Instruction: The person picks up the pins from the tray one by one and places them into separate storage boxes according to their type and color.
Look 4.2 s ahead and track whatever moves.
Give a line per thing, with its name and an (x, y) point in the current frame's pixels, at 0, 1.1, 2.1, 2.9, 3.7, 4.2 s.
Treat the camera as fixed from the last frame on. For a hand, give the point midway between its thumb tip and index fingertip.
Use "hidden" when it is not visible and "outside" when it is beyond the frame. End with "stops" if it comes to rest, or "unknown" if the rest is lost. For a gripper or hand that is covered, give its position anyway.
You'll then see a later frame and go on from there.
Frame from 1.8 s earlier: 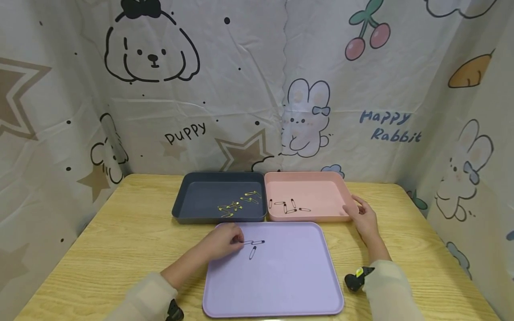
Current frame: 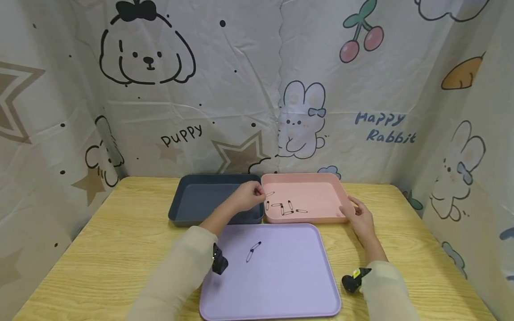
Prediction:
black safety pin: (269, 194) (276, 191) (275, 204) stops
left hand: (262, 196) (271, 194) (270, 194) (255, 214) (250, 247) (252, 246)

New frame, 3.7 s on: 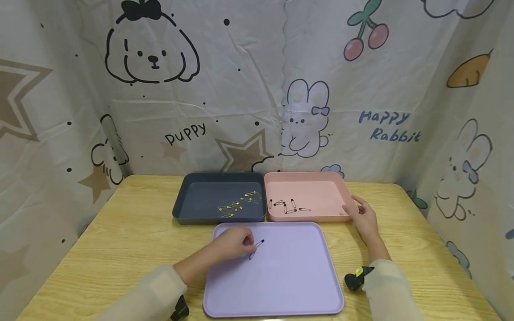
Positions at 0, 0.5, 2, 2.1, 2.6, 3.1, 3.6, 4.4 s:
black safety pin: (259, 243) (260, 245) (268, 203) (270, 201) (277, 186) (279, 187) (277, 200) (277, 200)
left hand: (253, 245) (256, 244) (264, 207) (265, 202) (271, 190) (272, 189) (274, 188) (265, 199)

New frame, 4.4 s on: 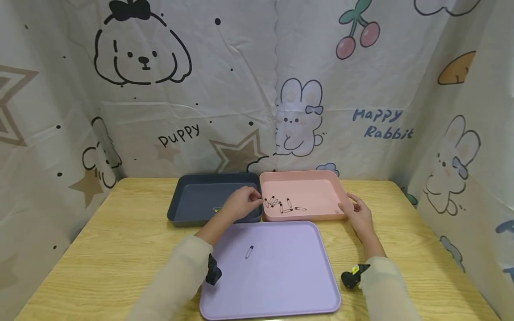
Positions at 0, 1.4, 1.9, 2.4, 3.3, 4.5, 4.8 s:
black safety pin: (249, 252) (250, 251) (251, 255) (252, 255) hidden (280, 192) (280, 191)
left hand: (261, 199) (246, 253) (244, 252) (242, 254) (260, 212) (274, 196) (274, 196)

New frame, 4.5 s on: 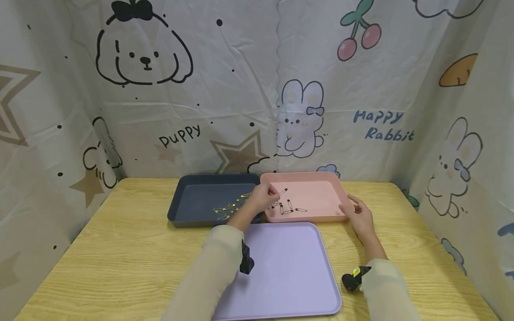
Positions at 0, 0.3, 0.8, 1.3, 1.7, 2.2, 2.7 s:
left hand: (275, 197) (275, 197) (277, 195) (280, 194) (278, 186) (270, 187) (251, 193)

